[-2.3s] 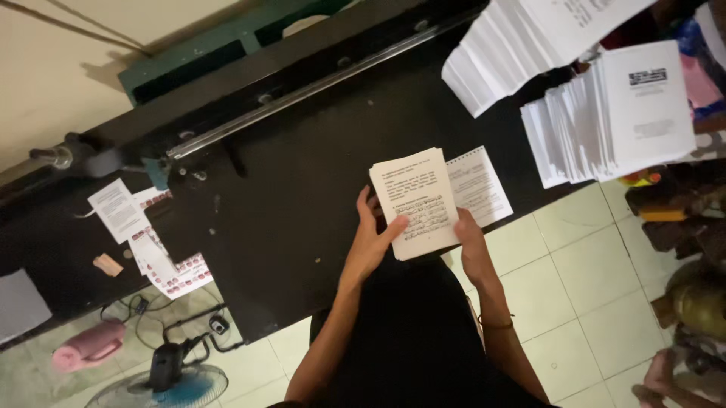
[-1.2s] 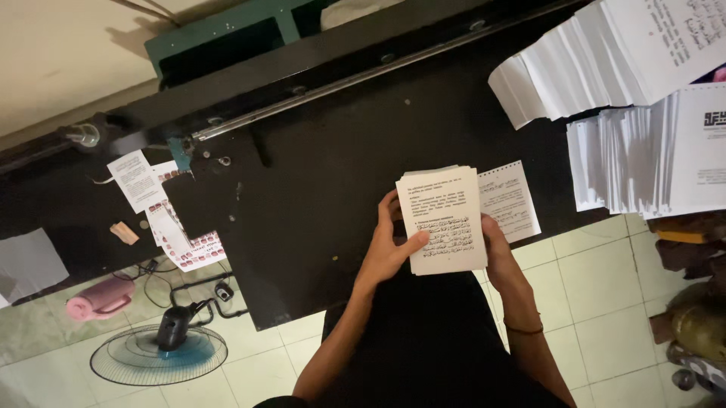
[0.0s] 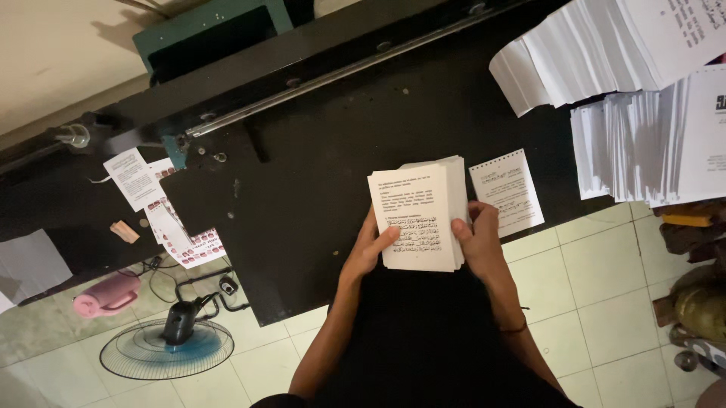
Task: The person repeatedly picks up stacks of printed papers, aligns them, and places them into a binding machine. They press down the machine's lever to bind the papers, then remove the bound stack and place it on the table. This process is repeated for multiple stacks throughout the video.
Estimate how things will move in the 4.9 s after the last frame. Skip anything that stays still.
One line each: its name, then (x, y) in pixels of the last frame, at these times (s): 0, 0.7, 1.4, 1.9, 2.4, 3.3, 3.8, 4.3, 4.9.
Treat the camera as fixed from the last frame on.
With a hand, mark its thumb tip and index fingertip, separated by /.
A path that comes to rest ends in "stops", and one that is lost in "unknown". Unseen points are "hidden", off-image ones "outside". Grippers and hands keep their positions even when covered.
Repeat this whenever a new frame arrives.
thick stack of printed pages: (417, 216) (424, 217) (405, 179) (411, 162) (411, 167) (406, 163) (396, 159) (412, 169) (414, 168)
left hand: (400, 228)/(394, 191) (406, 228)/(393, 187) (393, 196)/(380, 167) (404, 176)/(371, 147) (406, 196)/(369, 156) (393, 192)/(369, 152) (383, 196)/(370, 158) (413, 198)/(373, 157) (396, 180)/(360, 142)
right hand: (455, 216)/(473, 205) (464, 219)/(468, 205) (449, 174)/(439, 155) (454, 165)/(464, 144) (468, 155)/(448, 158) (430, 146)/(424, 163) (434, 134)/(428, 134) (466, 135)/(483, 117) (439, 182)/(457, 168)

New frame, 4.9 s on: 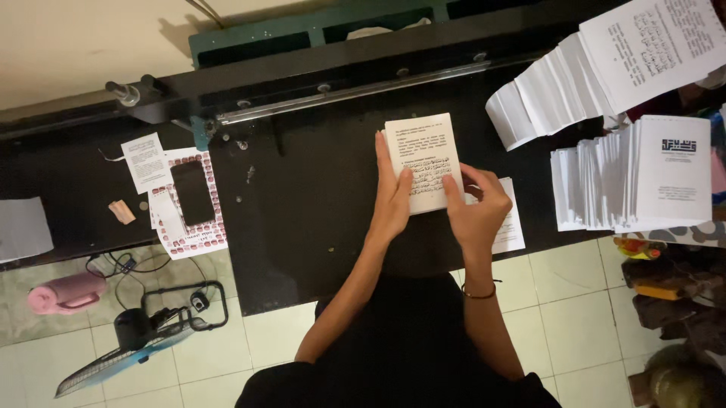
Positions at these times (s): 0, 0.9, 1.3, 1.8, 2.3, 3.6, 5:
thin batch of printed pages: hidden (376, 197) (366, 189) (352, 197) (336, 217) (346, 240) (337, 200)
left hand: (407, 169)/(380, 135) (366, 193)/(350, 166) (352, 186)/(340, 165) (338, 195)/(324, 173) (324, 219)/(292, 192) (315, 239)/(332, 239) (328, 208)/(322, 199)
right hand: (443, 177)/(460, 166) (444, 177)/(464, 166) (440, 178)/(458, 170) (436, 188)/(448, 193) (346, 223)/(350, 211) (355, 235)/(358, 229) (347, 211)/(344, 202)

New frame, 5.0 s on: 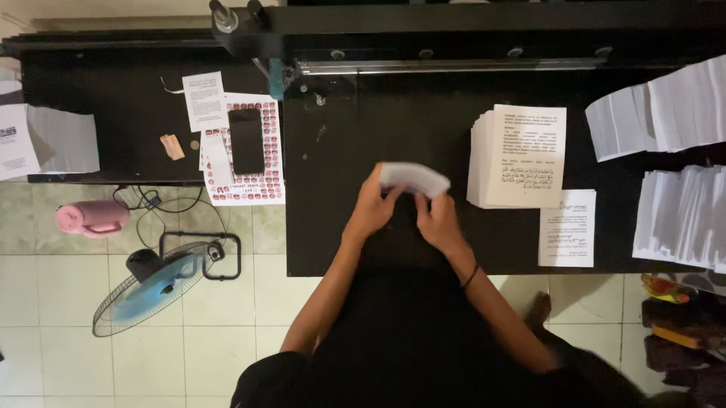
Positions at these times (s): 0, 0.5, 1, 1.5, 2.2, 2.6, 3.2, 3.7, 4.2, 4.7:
thin batch of printed pages: (414, 179) (383, 119) (381, 98) (382, 98) (382, 100) (387, 99) (387, 102) (383, 142) (380, 155) (444, 235)
left hand: (404, 185)/(400, 175) (371, 141)/(347, 118) (377, 134)/(375, 130) (372, 132)/(373, 133) (375, 136)/(374, 136) (378, 133)/(376, 135) (379, 136)/(377, 131) (373, 140)/(355, 130) (384, 150)/(380, 152) (350, 164)/(376, 164)
right hand: (421, 193)/(420, 183) (399, 142)/(414, 120) (396, 115)/(409, 97) (403, 128)/(411, 99) (401, 127)/(412, 96) (402, 124)/(412, 96) (400, 124)/(413, 100) (402, 167)/(411, 151) (392, 177)/(401, 164) (455, 253)/(460, 249)

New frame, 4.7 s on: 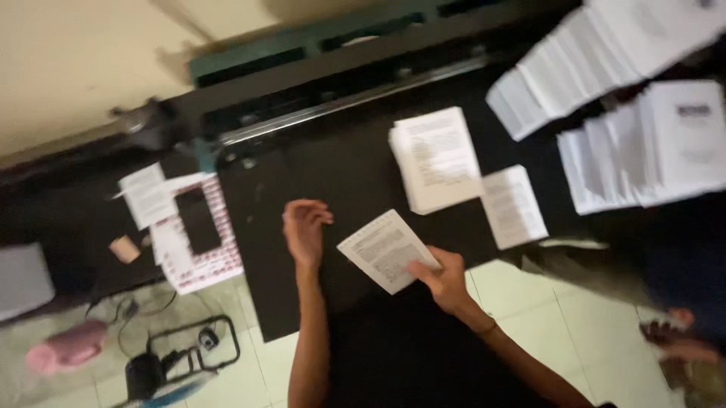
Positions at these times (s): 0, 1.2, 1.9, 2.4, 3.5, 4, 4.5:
thin batch of printed pages: (388, 250) (512, 205) (520, 213) stops
thin batch of printed pages: hidden hidden (436, 161) (437, 157) (435, 158) (432, 155) (395, 170)
left hand: (284, 212)/(311, 204) (308, 208)/(327, 207) (319, 208)/(330, 209) (321, 209)/(331, 210) (321, 209)/(329, 209) (334, 217)/(336, 217) (345, 210)/(340, 182)
right hand: (406, 264)/(409, 259) (487, 232)/(498, 211) (446, 171)/(471, 158) (444, 170)/(469, 156) (444, 171)/(472, 156) (436, 167)/(470, 159) (406, 192)/(428, 182)

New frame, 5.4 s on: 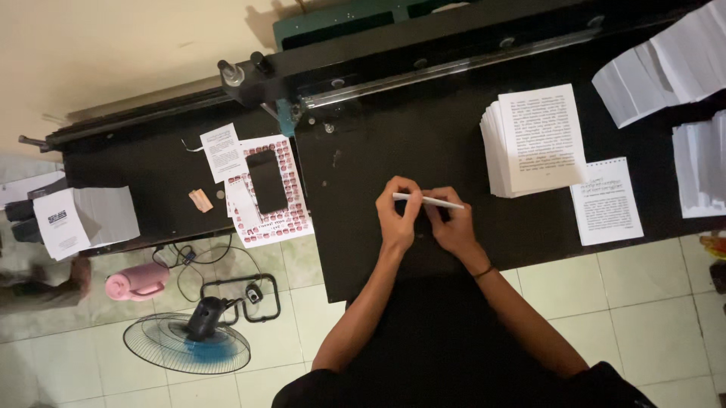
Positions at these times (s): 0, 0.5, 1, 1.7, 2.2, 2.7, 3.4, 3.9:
thin batch of printed pages: (429, 201) (432, 205) (403, 148) (378, 111) (378, 111) (379, 108) (379, 106) (384, 120)
left hand: (418, 190)/(419, 194) (440, 205)/(425, 200) (401, 160)/(393, 150) (388, 149)/(389, 141) (381, 150)/(382, 147) (384, 147)/(383, 146) (384, 148)/(383, 147) (373, 143)/(365, 128)
right hand: (426, 204)/(427, 200) (433, 199)/(431, 194) (425, 169)/(437, 142) (402, 124)/(413, 104) (409, 135)/(416, 110) (408, 135)/(415, 109) (409, 135)/(414, 109) (413, 142)/(421, 127)

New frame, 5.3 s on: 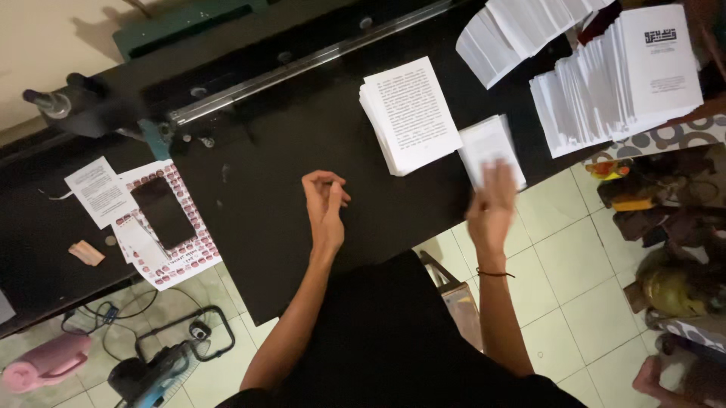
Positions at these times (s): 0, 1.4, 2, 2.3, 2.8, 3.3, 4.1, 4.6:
thin batch of printed pages: (491, 155) (443, 182) stops
thin batch of printed pages: hidden (415, 112) (398, 143) (396, 158) (405, 166) (397, 187) (428, 175) (481, 158)
title page with bold lettering: hidden hidden (348, 108) (348, 108) (348, 108) (348, 108) (363, 135) hidden
left hand: (335, 182)/(331, 176) (404, 169)/(384, 118) (383, 157)/(367, 130) (383, 171)/(367, 158) (359, 186)/(372, 164) (388, 204)/(383, 171) (384, 146)/(380, 135) (388, 116)/(335, 96)
right hand: (479, 187)/(485, 163) (431, 117)/(449, 105) (418, 153)/(436, 128) (407, 168)/(417, 146) (411, 162)/(416, 127) (406, 179)/(395, 144) (434, 181)/(426, 148) (491, 174)/(502, 135)

